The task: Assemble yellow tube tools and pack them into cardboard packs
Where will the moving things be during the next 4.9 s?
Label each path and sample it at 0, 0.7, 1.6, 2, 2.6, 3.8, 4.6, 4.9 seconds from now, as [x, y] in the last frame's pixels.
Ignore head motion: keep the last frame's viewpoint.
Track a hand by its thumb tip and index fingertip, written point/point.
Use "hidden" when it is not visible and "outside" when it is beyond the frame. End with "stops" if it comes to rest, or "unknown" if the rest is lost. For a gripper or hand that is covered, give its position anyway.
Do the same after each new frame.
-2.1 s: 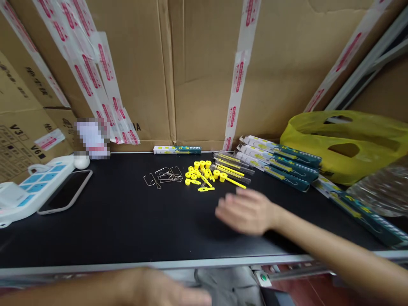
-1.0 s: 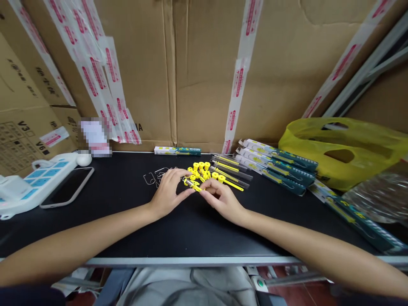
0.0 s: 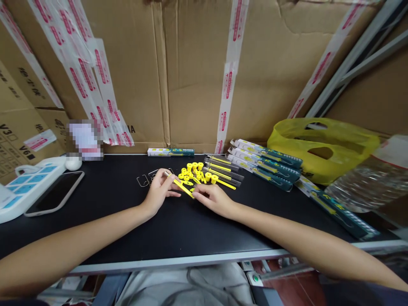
left hand: [177, 175]/[171, 177] [168, 171]/[166, 161] [182, 191]/[185, 190] [182, 191]/[187, 189] [183, 199]/[188, 191] [183, 190]/[185, 189] [185, 194]/[185, 194] [184, 194]/[185, 194]
right hand: [193, 194]/[197, 200] [196, 188]/[202, 196] [185, 175]/[183, 174] [191, 191]/[195, 192] [186, 198]/[189, 192] [203, 177]/[198, 179] [197, 188]/[196, 187] [197, 187]/[196, 187]

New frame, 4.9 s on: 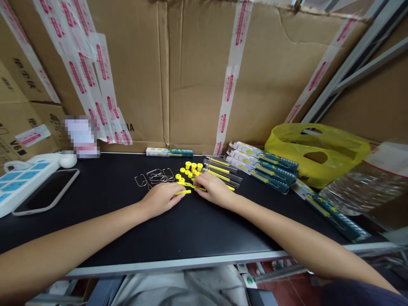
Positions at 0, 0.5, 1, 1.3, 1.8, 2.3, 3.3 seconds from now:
yellow tube tool with metal tip: [182, 192] [182, 193] [185, 199] [188, 207] [191, 215] [191, 218] [191, 225]
left hand: [183, 195]/[184, 195] [183, 195]/[181, 198] [186, 202]/[186, 203] [188, 209]/[187, 208] [188, 216]/[186, 214] [188, 220]/[186, 218] [188, 224]/[185, 222]
right hand: [196, 189]/[195, 188] [202, 173]/[200, 174] [167, 171]/[165, 172] [161, 174]/[160, 175] [148, 189]/[151, 186] [149, 192]/[150, 191] [158, 198]/[156, 199]

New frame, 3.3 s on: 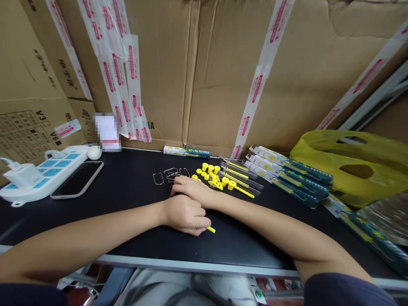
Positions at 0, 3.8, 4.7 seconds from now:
yellow tube tool with metal tip: [210, 229] [203, 202] [203, 202]
right hand: [175, 196]/[173, 197] [223, 207]/[216, 201] unknown

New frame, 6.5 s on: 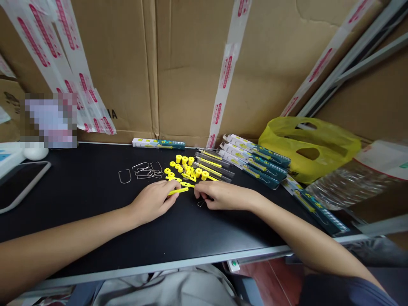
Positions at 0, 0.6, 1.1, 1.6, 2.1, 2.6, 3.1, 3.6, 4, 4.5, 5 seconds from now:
yellow tube tool with metal tip: [177, 191] [176, 190] [172, 189] [168, 183] [168, 186] [170, 191] [169, 196] [169, 195] [174, 195] stops
bent metal wire clip: [200, 201] [191, 190] [185, 188] [179, 185] [183, 186] [183, 190] [185, 194] [184, 193] [182, 196] [180, 199] [181, 201]
left hand: [177, 193]/[178, 193] [177, 193]/[180, 191] [183, 193]/[179, 195] [176, 183]/[168, 190] [178, 188]/[175, 195] [174, 196]/[173, 200] [175, 198]/[169, 204] [174, 197]/[173, 204] [175, 198]/[172, 204] [176, 197]/[171, 202] [175, 202]/[170, 204]
right hand: [211, 201]/[200, 202] [194, 199]/[189, 197] [179, 195]/[185, 189] [184, 181]/[190, 186] [183, 185]/[188, 189] [180, 195]/[187, 197] [179, 201]/[182, 200] [180, 196]/[188, 203] [180, 196]/[186, 203] [180, 196]/[187, 203] [181, 198]/[188, 200]

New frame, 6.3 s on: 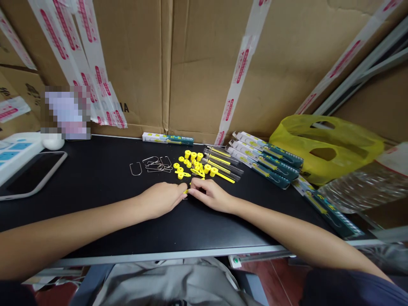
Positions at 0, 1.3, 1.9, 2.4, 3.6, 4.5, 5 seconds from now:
right hand: [189, 191]/[196, 195] [193, 199]/[204, 202] [190, 194]/[201, 199] [190, 194]/[200, 201] [189, 188]/[198, 197] [190, 197]/[205, 201] [189, 191]/[204, 197]

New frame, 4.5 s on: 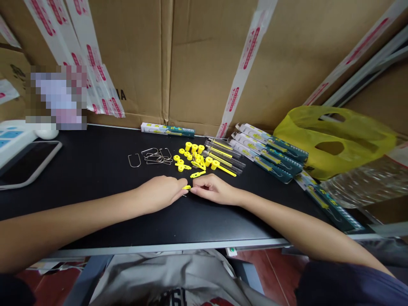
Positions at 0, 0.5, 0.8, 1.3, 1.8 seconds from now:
left hand: [186, 191]/[178, 193] [187, 192]/[179, 195] [191, 189]/[184, 199] [189, 185]/[185, 196] [186, 184]/[182, 193]
right hand: [190, 190]/[205, 194] [189, 184]/[205, 190] [191, 180]/[204, 190] [191, 178]/[201, 187] [191, 186]/[199, 191]

